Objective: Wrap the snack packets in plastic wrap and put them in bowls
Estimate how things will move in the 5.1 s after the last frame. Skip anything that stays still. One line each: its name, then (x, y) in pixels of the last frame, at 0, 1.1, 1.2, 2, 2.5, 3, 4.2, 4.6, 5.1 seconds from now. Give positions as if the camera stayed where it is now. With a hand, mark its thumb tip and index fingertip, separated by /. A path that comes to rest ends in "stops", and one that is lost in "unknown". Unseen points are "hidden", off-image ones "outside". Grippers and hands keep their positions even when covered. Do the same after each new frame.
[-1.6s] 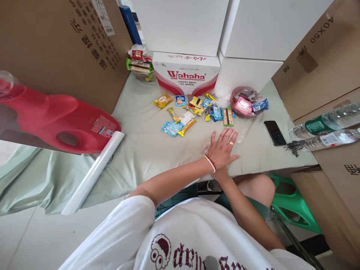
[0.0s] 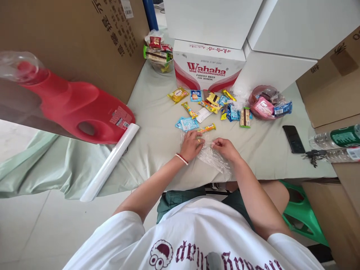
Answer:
clear plastic wrap sheet: (209, 155) (204, 160) (206, 160) (203, 160) (202, 162) (202, 162) (198, 163) stops
green-edged cracker packet: (245, 118) (245, 118) (245, 118) (245, 118) (245, 118) (245, 116) (205, 157) stops
left hand: (203, 143)/(204, 142) (194, 151)/(187, 148) (196, 148)/(190, 148) (192, 153)/(194, 143) (190, 155)/(191, 143) (191, 154)/(190, 142) (183, 157)/(185, 145) stops
right hand: (210, 146)/(212, 146) (214, 147)/(217, 146) (217, 147)/(220, 146) (221, 143)/(224, 146) (219, 138)/(220, 139) (238, 122)/(247, 118) (230, 115)/(230, 106) (231, 110)/(230, 110) (221, 107)/(214, 102)

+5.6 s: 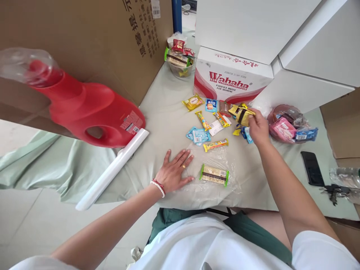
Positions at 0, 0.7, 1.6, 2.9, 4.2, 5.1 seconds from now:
clear plastic wrap sheet: (207, 181) (207, 181) (206, 177) (202, 172) (202, 172) (196, 182)
green-edged cracker packet: (214, 175) (208, 173) (205, 175) (212, 172) stops
yellow and black snack packet: (242, 114) (209, 172) (206, 173) (212, 170) stops
left hand: (193, 177)/(194, 156) (194, 180)/(195, 157) (186, 184)/(193, 171) (174, 176)/(176, 168) (204, 181)/(214, 175) (174, 170)/(175, 173)
right hand: (247, 116)/(244, 109) (209, 181)/(209, 165) (210, 182)/(203, 167) (230, 163)/(226, 156) (219, 175)/(212, 174) (207, 183)/(212, 185)

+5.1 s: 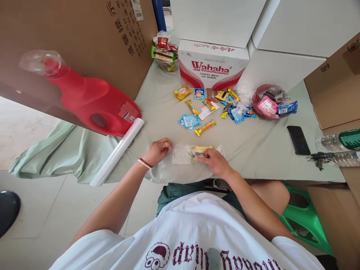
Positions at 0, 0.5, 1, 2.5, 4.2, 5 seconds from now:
clear plastic wrap sheet: (188, 159) (188, 161) (201, 156) (197, 149) (261, 94) (265, 93)
green-edged cracker packet: (202, 153) (202, 154) (205, 151) (199, 149) (261, 94) (265, 93)
yellow and black snack packet: (202, 151) (202, 152) (205, 150) (199, 148) (261, 94) (265, 93)
left hand: (168, 151)/(169, 153) (193, 143)/(191, 137) (197, 151)/(198, 151) (184, 156)/(191, 149) (167, 155)/(166, 153) (165, 158)/(167, 155)
right hand: (198, 159)/(203, 161) (199, 161)/(200, 162) (203, 161)/(197, 162) (197, 160)/(193, 147) (268, 89)/(270, 86) (267, 93)/(271, 91)

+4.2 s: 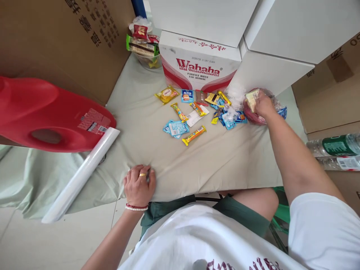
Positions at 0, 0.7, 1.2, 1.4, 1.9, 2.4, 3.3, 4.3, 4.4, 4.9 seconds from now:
clear plastic wrap sheet: (253, 98) (258, 98) (265, 100) (268, 101) (277, 117) stops
green-edged cracker packet: (253, 98) (258, 98) (265, 100) (268, 101) (277, 117) stops
yellow and black snack packet: (253, 98) (257, 99) (265, 100) (268, 100) hidden hidden hidden hidden hidden hidden
pink bowl of snacks: (258, 107) (261, 107) (267, 107) (269, 107) (261, 109) stops
clear plastic wrap sheet: (231, 115) (231, 115) (231, 115) (231, 115) (231, 115) (233, 112) (206, 165) (192, 158) (188, 160) (202, 160)
left hand: (150, 171)/(150, 168) (149, 173)/(151, 170) (149, 174)/(151, 170) (148, 174)/(151, 170) (149, 173)/(151, 170) (149, 174)/(151, 171) (206, 159)/(202, 159) (168, 152)/(164, 156) (162, 158)/(156, 159) (201, 157)/(195, 157)

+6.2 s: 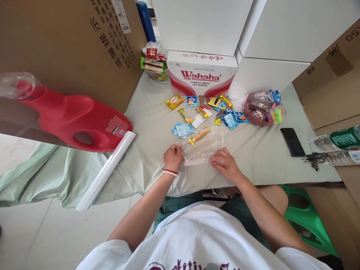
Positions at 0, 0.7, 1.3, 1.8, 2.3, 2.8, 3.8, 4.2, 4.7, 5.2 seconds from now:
clear plastic wrap sheet: (202, 148) (207, 157) (205, 162) (205, 162) (205, 162) (205, 162) (205, 162) (205, 162) (200, 167) (199, 159)
blue snack packets: (241, 118) (241, 118) (237, 117) (239, 122) (239, 122) (247, 139) (196, 163) (199, 165) (197, 167) (198, 161)
left hand: (179, 145)/(180, 153) (193, 165)/(198, 158) (189, 169)/(194, 160) (189, 169)/(193, 160) (189, 169)/(193, 160) (189, 169)/(193, 158) (195, 182)/(190, 160) (178, 181)/(184, 169) (172, 184)/(183, 164) (176, 161)/(177, 166)
right hand: (211, 161)/(208, 163) (232, 128)/(234, 123) (244, 118)/(243, 114) (240, 127)/(240, 117) (236, 127)/(240, 118) (248, 141)/(249, 140) (197, 162)/(194, 160) (202, 161)/(196, 159) (208, 185)/(199, 164) (214, 153)/(213, 153)

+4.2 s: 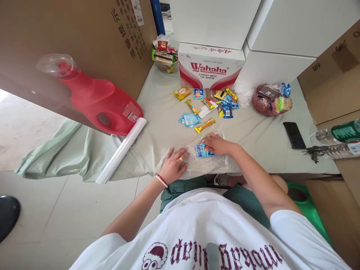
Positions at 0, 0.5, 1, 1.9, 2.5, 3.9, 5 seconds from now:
clear plastic wrap sheet: (207, 154) (204, 155) (204, 149) (197, 148) (207, 146) (207, 145) hidden
blue snack packets: (204, 151) (203, 151) (204, 148) (199, 146) (208, 145) (208, 142) hidden
left hand: (185, 164)/(190, 155) (179, 167)/(190, 149) (184, 146)/(184, 151) (180, 142)/(180, 141) (204, 150)/(207, 142) (202, 144)/(199, 139) (178, 152)/(180, 148)
right hand: (208, 148)/(202, 146) (213, 168)/(205, 149) (219, 141)/(218, 141) (206, 151)/(198, 151) (219, 146)/(216, 141) (215, 133)/(210, 135) unknown

